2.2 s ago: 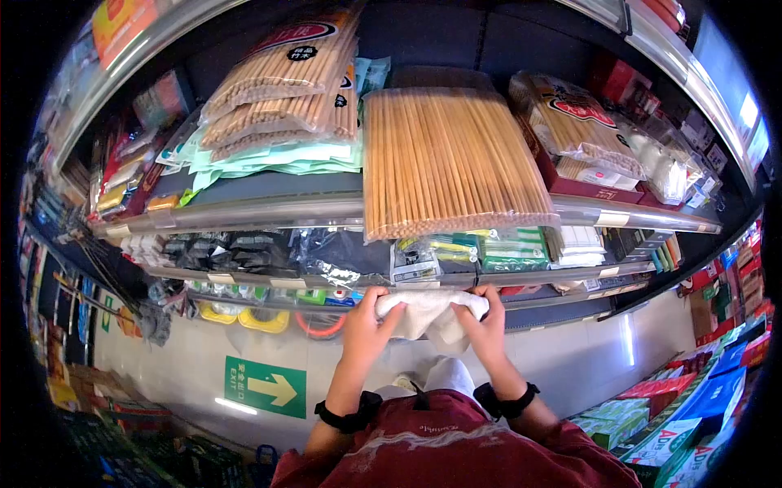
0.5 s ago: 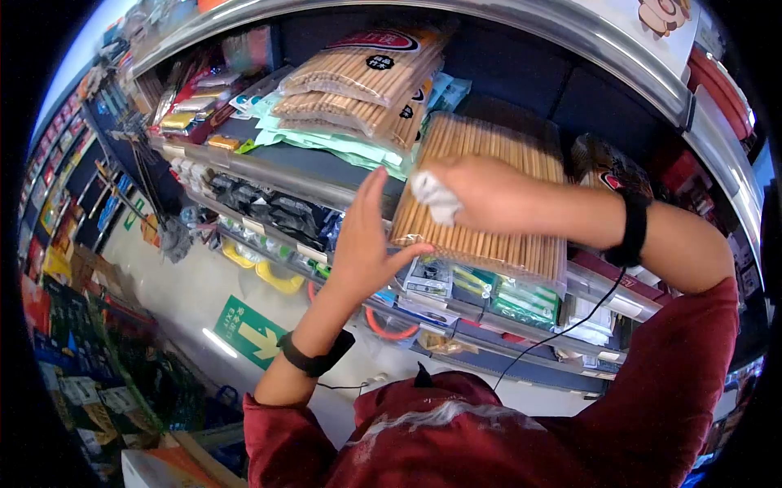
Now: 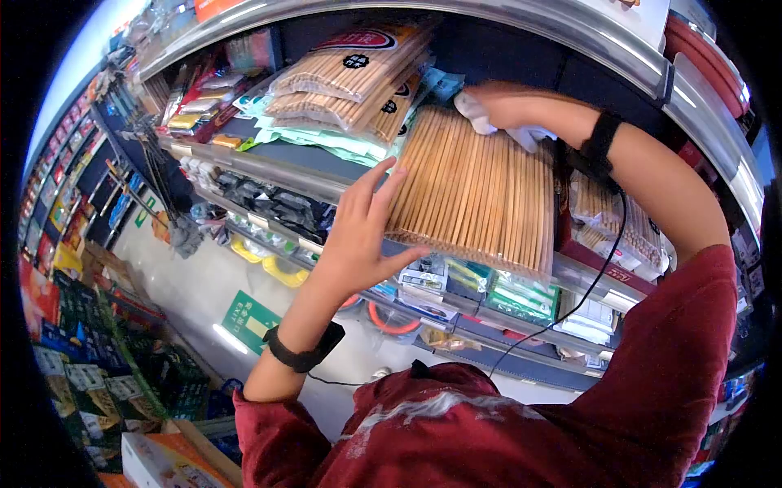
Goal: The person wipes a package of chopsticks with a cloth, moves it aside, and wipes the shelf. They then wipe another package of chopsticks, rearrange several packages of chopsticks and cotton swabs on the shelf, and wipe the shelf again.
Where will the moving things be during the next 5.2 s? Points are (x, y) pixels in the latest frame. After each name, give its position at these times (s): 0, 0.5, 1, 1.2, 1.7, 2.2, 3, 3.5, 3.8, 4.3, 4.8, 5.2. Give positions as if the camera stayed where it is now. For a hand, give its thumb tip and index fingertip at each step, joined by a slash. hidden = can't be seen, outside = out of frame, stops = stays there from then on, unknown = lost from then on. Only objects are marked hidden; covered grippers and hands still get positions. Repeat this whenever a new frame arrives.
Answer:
white cloth: (479, 116) (428, 208) (500, 118) (512, 131) (462, 263) (545, 155) (488, 138) (441, 120) (376, 222) (400, 161) (375, 246) (491, 123)
left hand: (421, 245)/(402, 166) (420, 238)/(396, 163) (415, 239)/(384, 169) (416, 240)/(385, 170) (419, 243)/(386, 174) (415, 242)/(403, 184) (415, 242)/(401, 185) (379, 224)/(372, 183) (375, 240)/(359, 201) (383, 185)/(384, 157) (350, 261)/(357, 237) (395, 252)/(382, 207)
right hand: (485, 120)/(462, 105) (470, 226)/(434, 185) (511, 121)/(489, 103) (519, 134)/(500, 114) (506, 258)/(462, 233) (556, 154)/(533, 115) (502, 122)/(460, 98) (452, 132)/(442, 110) (406, 229)/(378, 210) (431, 169)/(398, 152) (418, 242)/(386, 234) (487, 128)/(464, 133)

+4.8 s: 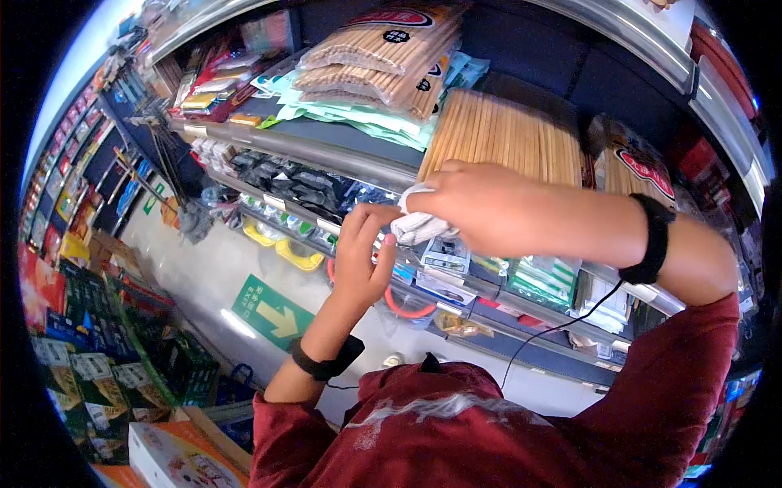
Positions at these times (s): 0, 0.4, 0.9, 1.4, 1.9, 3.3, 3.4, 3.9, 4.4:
white cloth: (419, 220) (525, 106) (494, 182) (567, 115) (535, 176) (564, 269) (577, 261) (666, 270) (679, 279)
clear package of bamboo chopsticks: (503, 149) (503, 149) (503, 149) (503, 149) (503, 149) (527, 155) (539, 142) (650, 152) (665, 183)
left hand: (390, 235)/(396, 211) (435, 228)/(424, 181) (434, 222)/(428, 181) (434, 223)/(429, 186) (429, 221)/(429, 186) (441, 186)/(436, 179) (443, 173)/(435, 168) (599, 142)/(588, 149) (641, 149)/(613, 170)
right hand: (463, 216)/(430, 207) (520, 111)/(499, 114) (535, 203)/(499, 183) (584, 113)/(567, 95) (565, 202)/(546, 172) (591, 266)/(591, 204) (606, 261)/(607, 194) (692, 267)/(706, 208) (700, 275)/(715, 223)

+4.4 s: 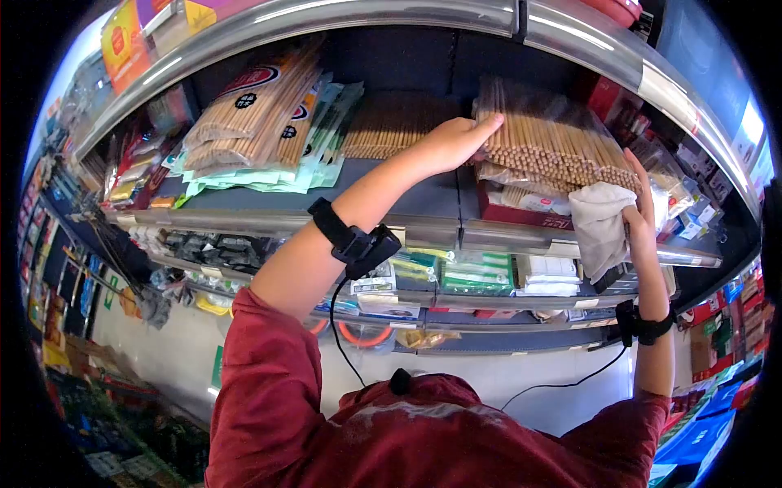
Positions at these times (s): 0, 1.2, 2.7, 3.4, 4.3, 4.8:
white cloth: (601, 226) (424, 200) (424, 197) (418, 186) stops
left hand: (503, 115)/(489, 146) (364, 165)/(355, 136) (357, 137)/(350, 124) (369, 101)/(367, 102) (386, 136)/(365, 135) (380, 117)/(375, 126)
right hand: (625, 212)/(625, 153) (431, 153)/(465, 124) (422, 151)/(427, 156) (413, 144)/(421, 134) (417, 151)/(457, 129) (420, 155)/(448, 126)

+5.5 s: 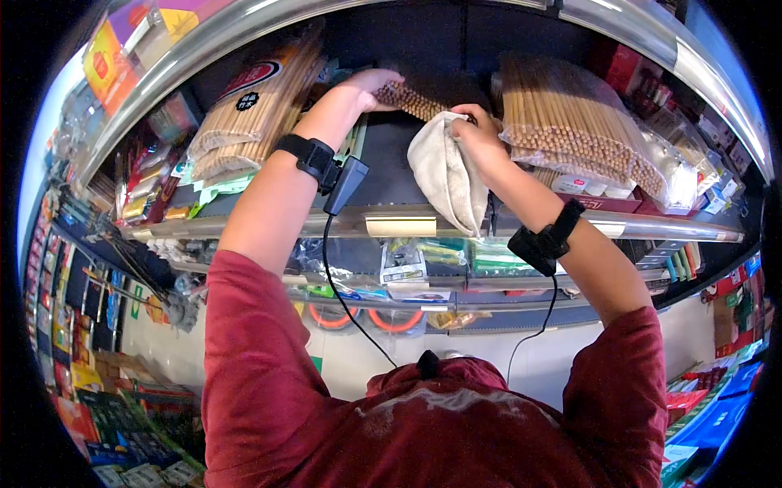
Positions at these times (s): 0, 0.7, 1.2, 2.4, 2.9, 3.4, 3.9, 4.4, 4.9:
white cloth: (447, 171) (448, 226) (510, 284) (494, 316) (537, 212) (410, 159) (426, 141) (422, 122) (419, 97)
clear package of bamboo chopsticks: (434, 95) (422, 119) (402, 181) (397, 208) (375, 261) (376, 256) stops
left hand: (403, 74)/(405, 79) (370, 99)/(378, 101) (327, 212)/(322, 191) (359, 276)/(372, 250) (297, 321)/(316, 289) (300, 312)/(314, 288) (303, 309)/(317, 286) (303, 313)/(322, 293) (301, 317)/(318, 293)
right hand: (453, 127)/(451, 111) (471, 204)/(465, 162) (530, 271)/(526, 213) (519, 303)/(505, 259) (580, 225)/(558, 207) (379, 96)/(368, 94) (401, 137)/(412, 136) (387, 117)/(399, 122) (393, 86)/(395, 90)

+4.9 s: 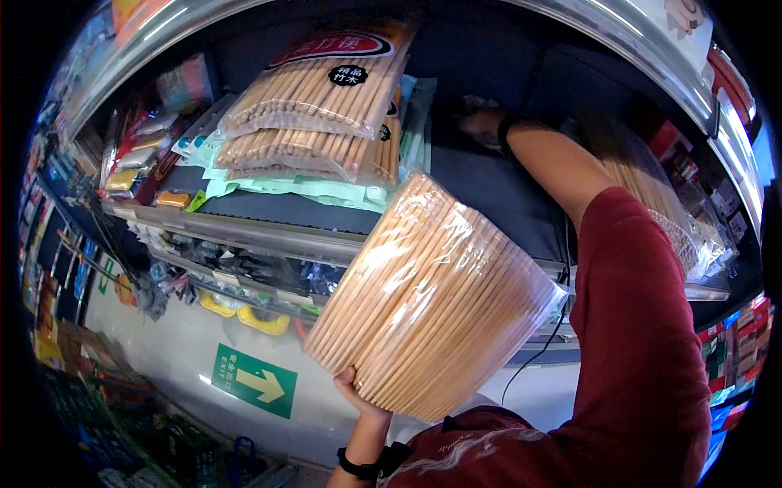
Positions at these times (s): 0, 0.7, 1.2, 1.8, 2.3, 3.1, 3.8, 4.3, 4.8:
white cloth: (481, 127) (496, 169) (477, 147) (523, 160) (520, 192) (444, 289) (406, 389) (432, 334) (430, 400)
clear package of bamboo chopsticks: (430, 299) (431, 306) (431, 299) (432, 299) (432, 302) (417, 309) (429, 297) stops
left hand: (342, 366)/(354, 333) (344, 364)/(355, 335) (343, 363)/(357, 333) (340, 362)/(356, 334) (342, 359)/(360, 333) (347, 359)/(360, 329) (321, 361)/(355, 329) stops
right hand: (459, 109)/(455, 113) (483, 154)/(486, 150) (447, 131)/(442, 128) (489, 127)/(487, 126) (502, 165)/(503, 164) (471, 324)/(470, 267) (435, 399)/(420, 390) (451, 357)/(448, 333) (459, 405)/(453, 404)

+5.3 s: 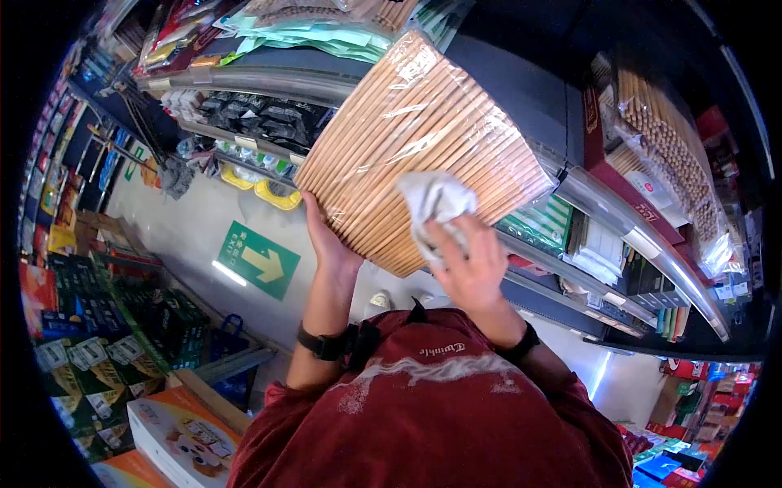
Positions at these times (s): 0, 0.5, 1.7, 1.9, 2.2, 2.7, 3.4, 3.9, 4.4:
white cloth: (434, 207) (361, 234) (304, 224) (382, 76) (441, 113) (338, 230) (439, 176) (366, 251) (534, 185)
clear package of bamboo chopsticks: (422, 152) (421, 146) (418, 143) (403, 159) (408, 155) (417, 144) (410, 146) (418, 141) (415, 148)
left hand: (304, 188)/(345, 171) (304, 191)/(332, 172) (287, 201)/(327, 169) (289, 196)/(330, 167) (289, 192)/(330, 164) (288, 184)/(328, 166) (289, 180)/(330, 159) (293, 176)/(319, 162) (297, 177)/(333, 159)
right hand: (439, 245)/(438, 219) (398, 265)/(382, 247) (327, 234)/(304, 214) (428, 124)/(405, 69) (450, 159)/(443, 106) (362, 267)/(336, 233) (443, 218)/(441, 184) (400, 285)/(381, 262) (515, 222)/(538, 203)

